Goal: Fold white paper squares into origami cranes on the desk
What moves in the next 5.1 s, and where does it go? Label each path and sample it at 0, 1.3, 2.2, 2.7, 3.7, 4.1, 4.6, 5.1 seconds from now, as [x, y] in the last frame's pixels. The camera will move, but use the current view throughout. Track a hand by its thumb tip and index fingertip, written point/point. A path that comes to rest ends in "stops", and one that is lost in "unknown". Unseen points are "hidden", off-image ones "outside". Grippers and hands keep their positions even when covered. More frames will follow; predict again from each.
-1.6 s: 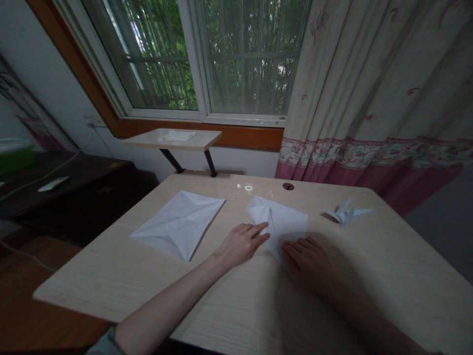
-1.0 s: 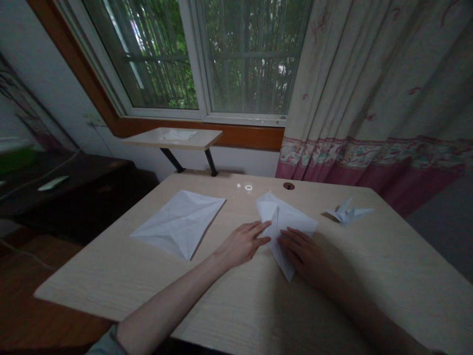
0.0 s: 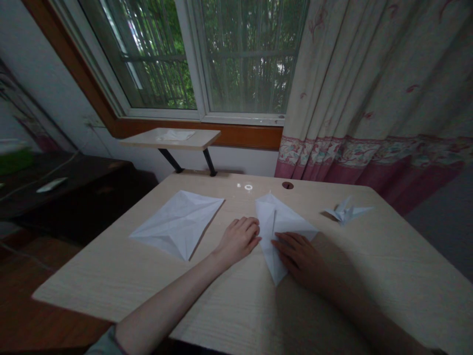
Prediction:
left hand: [260, 237]/[257, 235] [262, 246]/[257, 244] [267, 267]/[252, 259] [272, 278]/[253, 266] [273, 267]/[254, 262] [263, 247]/[268, 246] stops

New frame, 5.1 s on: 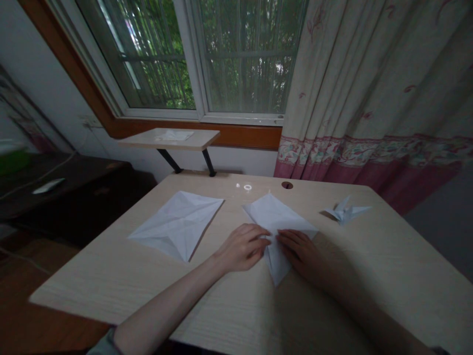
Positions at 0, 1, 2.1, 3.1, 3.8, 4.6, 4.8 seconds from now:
white origami paper sheet: [277, 232] [271, 228] [271, 222] [273, 214] [276, 216] [270, 223] [269, 226]
left hand: [262, 249]/[270, 247] [270, 256]/[271, 247] [268, 253]/[265, 233] [256, 232]/[258, 231] [261, 234]/[262, 230] [266, 248]/[268, 239] [269, 254]/[270, 248]
right hand: [287, 248]/[275, 238] [289, 244]/[280, 232] [285, 251]/[277, 241] [296, 236]/[293, 228] [302, 230]/[307, 217] [294, 235]/[286, 226] [292, 236]/[286, 226]

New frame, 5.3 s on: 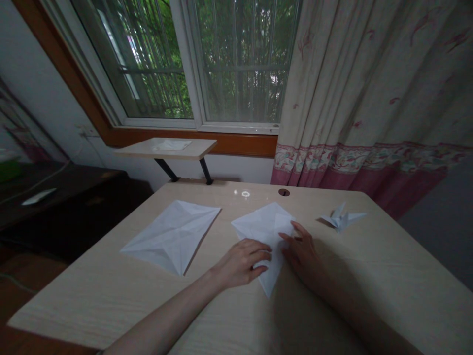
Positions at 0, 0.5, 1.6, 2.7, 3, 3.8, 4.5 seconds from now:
left hand: [269, 270]/[271, 262] [268, 272]/[272, 248] [268, 275]/[274, 256] stops
right hand: [291, 248]/[282, 237] [290, 248]/[279, 236] [294, 246]/[290, 247] [293, 251]/[290, 256] [292, 253]/[291, 259] [287, 260]/[288, 267] [284, 272]/[288, 278]

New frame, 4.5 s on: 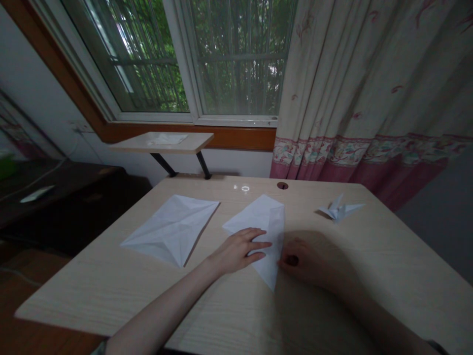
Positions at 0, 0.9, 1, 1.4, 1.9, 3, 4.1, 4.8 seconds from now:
left hand: [265, 257]/[273, 247] [265, 257]/[273, 247] [265, 257]/[273, 247] [265, 257]/[273, 247] [265, 257]/[274, 247] [262, 251]/[267, 248] [261, 249]/[263, 250] [264, 262]/[258, 257]
right hand: [283, 262]/[286, 268] [280, 278]/[286, 283] unknown

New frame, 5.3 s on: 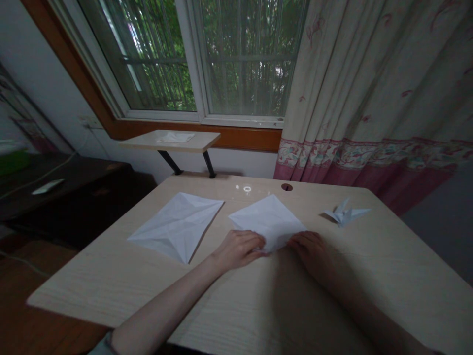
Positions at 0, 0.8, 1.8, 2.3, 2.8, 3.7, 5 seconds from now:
white origami paper sheet: [268, 224] [265, 225] [263, 225] [266, 224] [273, 225] [284, 232] [282, 232]
left hand: [267, 255]/[262, 249] [254, 231]/[261, 218] [265, 249]/[275, 244] [262, 245]/[270, 239] [259, 243]/[268, 237] [255, 248]/[271, 244] [260, 239]/[256, 237]
right hand: [294, 241]/[289, 246] [291, 240]/[287, 238] [297, 244]/[281, 235] [289, 247]/[279, 241] [284, 255]/[276, 247] [288, 250]/[276, 246] [285, 254]/[272, 245]

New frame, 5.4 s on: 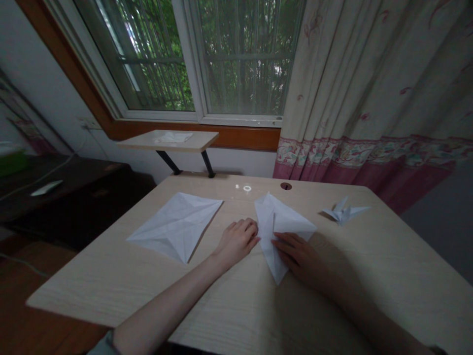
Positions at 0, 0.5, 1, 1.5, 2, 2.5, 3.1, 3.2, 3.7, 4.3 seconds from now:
left hand: [259, 238]/[255, 236] [260, 242]/[254, 238] [262, 251]/[254, 242] [266, 261]/[254, 253] [270, 274]/[256, 262] [272, 285]/[256, 270] [276, 289]/[257, 269] [276, 287]/[257, 269] [265, 249]/[268, 247] [262, 246]/[267, 246]

